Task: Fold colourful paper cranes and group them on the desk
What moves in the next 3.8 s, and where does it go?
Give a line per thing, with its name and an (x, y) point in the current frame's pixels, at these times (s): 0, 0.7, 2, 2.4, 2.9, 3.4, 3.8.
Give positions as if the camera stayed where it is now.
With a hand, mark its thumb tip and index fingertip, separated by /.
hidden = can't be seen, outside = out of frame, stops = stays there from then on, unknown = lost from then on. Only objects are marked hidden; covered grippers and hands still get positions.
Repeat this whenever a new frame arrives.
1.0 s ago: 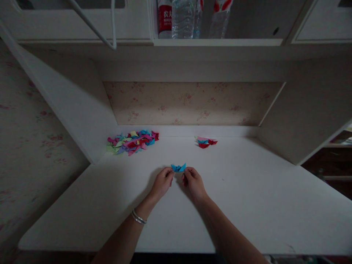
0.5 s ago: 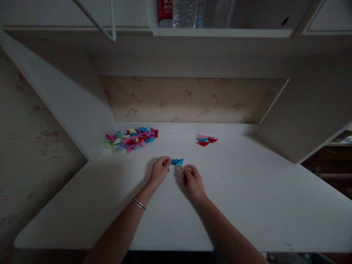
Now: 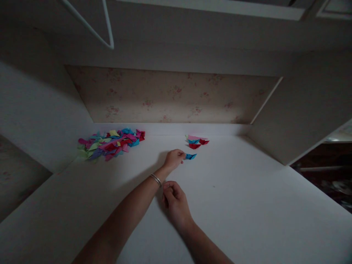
blue paper crane: (190, 156) (197, 150) (194, 152) stops
left hand: (186, 155)/(186, 155) (193, 149)/(193, 150) (160, 183)/(160, 182) (157, 185)/(158, 184) (156, 185)/(158, 185) (155, 185)/(157, 184) (148, 179)/(150, 177)
right hand: (165, 185)/(163, 188) (169, 179)/(167, 183) (160, 190)/(156, 195) (159, 193)/(155, 197) (159, 194)/(155, 197) (156, 192)/(154, 194) (147, 167)/(147, 170)

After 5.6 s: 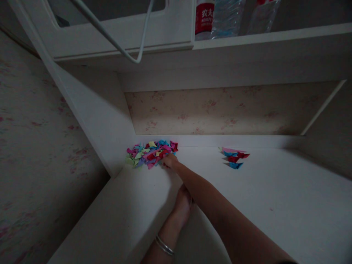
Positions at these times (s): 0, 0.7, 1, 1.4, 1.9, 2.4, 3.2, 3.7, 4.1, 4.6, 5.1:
pink paper crane: hidden (212, 198) (212, 198) (210, 195) (212, 194) (210, 194) (212, 194) (212, 195) (211, 196) (255, 164) (261, 159)
left hand: (195, 183)/(196, 183) (210, 192)/(210, 196) (209, 194)/(208, 196) (208, 193)/(205, 194) (208, 196)/(205, 195) (209, 195)/(204, 198) (208, 195)/(204, 197) (209, 196)/(205, 198) (209, 197)/(206, 198) (209, 199)/(209, 203) (209, 197)/(209, 203)
right hand: (163, 157)/(164, 161) (215, 204)/(209, 201) (217, 203)/(211, 195) (219, 199)/(214, 200) (222, 196)/(216, 197) (221, 197)/(215, 199) (221, 197)/(216, 199) (222, 196)/(215, 195) (220, 195)/(215, 193) (261, 164)/(260, 162) (265, 159)/(266, 160)

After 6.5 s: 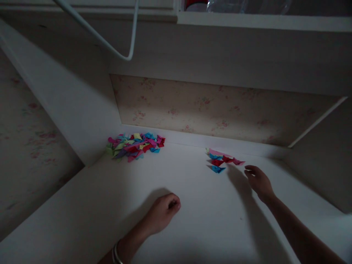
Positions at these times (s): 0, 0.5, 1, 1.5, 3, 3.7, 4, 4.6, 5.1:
red paper crane: hidden hidden hidden hidden hidden (196, 220) (192, 224) (194, 212) (194, 211)
left hand: (179, 205)/(180, 209) (180, 207)/(180, 209) (179, 209)/(180, 210) (164, 178)/(165, 178) unknown
right hand: (246, 170)/(245, 168) (195, 204)/(192, 206) (190, 221)/(189, 223) (190, 220)/(189, 222) (190, 217)/(188, 222) (203, 208)/(198, 211) (199, 214)/(194, 215) (203, 212)/(198, 211) (203, 211)/(198, 212)

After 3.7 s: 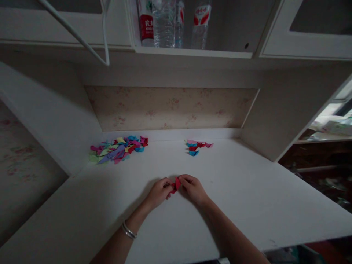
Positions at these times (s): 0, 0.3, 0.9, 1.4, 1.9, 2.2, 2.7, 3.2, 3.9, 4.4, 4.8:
red paper crane: (175, 186) (173, 188) (175, 179) (174, 179) (174, 180) (175, 180) (173, 182) (175, 162) (202, 148) (205, 149) (202, 147)
left hand: (173, 187)/(174, 188) (173, 187)/(173, 188) (170, 182)/(171, 184) (169, 180)/(170, 183) (169, 181)/(169, 181) (168, 179)/(168, 180) (167, 181)/(167, 181) (170, 160)/(171, 162) (199, 144)/(199, 147) stops

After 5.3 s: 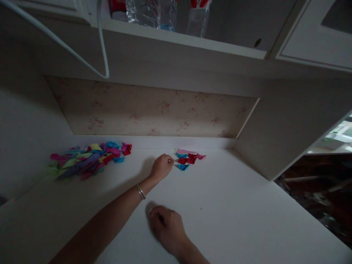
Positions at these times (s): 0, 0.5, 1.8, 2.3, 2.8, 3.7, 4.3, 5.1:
blue paper crane: hidden (117, 161) (117, 161) (117, 161) (116, 160) (137, 205) (137, 212) (137, 212)
left hand: (172, 160)/(174, 162) (141, 199)/(144, 198) (133, 208)/(136, 206) (131, 207)/(136, 205) (132, 207)/(138, 204) (125, 199)/(129, 196) (132, 212)/(135, 210) (132, 214)/(134, 213)
right hand: (155, 214)/(150, 219) (153, 217)/(151, 220) (151, 216)/(150, 217) (127, 175)/(128, 169) (119, 164)/(120, 158) (142, 209)/(146, 204) (146, 212)/(150, 201) (147, 211)/(151, 202)

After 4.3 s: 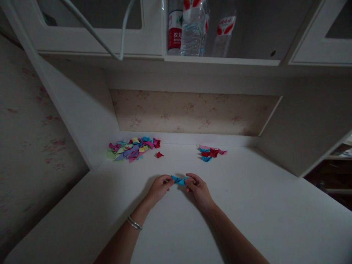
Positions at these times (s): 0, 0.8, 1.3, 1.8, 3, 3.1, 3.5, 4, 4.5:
blue paper crane: (179, 180) (179, 180) (179, 180) (179, 180) (234, 153) (233, 154) stops
right hand: (186, 181)/(186, 176) (187, 180)/(187, 177) (187, 180)/(187, 177) (183, 182)/(184, 178) (239, 152)/(236, 153) (238, 153)/(235, 153) (235, 152)/(232, 152) (238, 152)/(235, 149) (215, 156)/(217, 157)

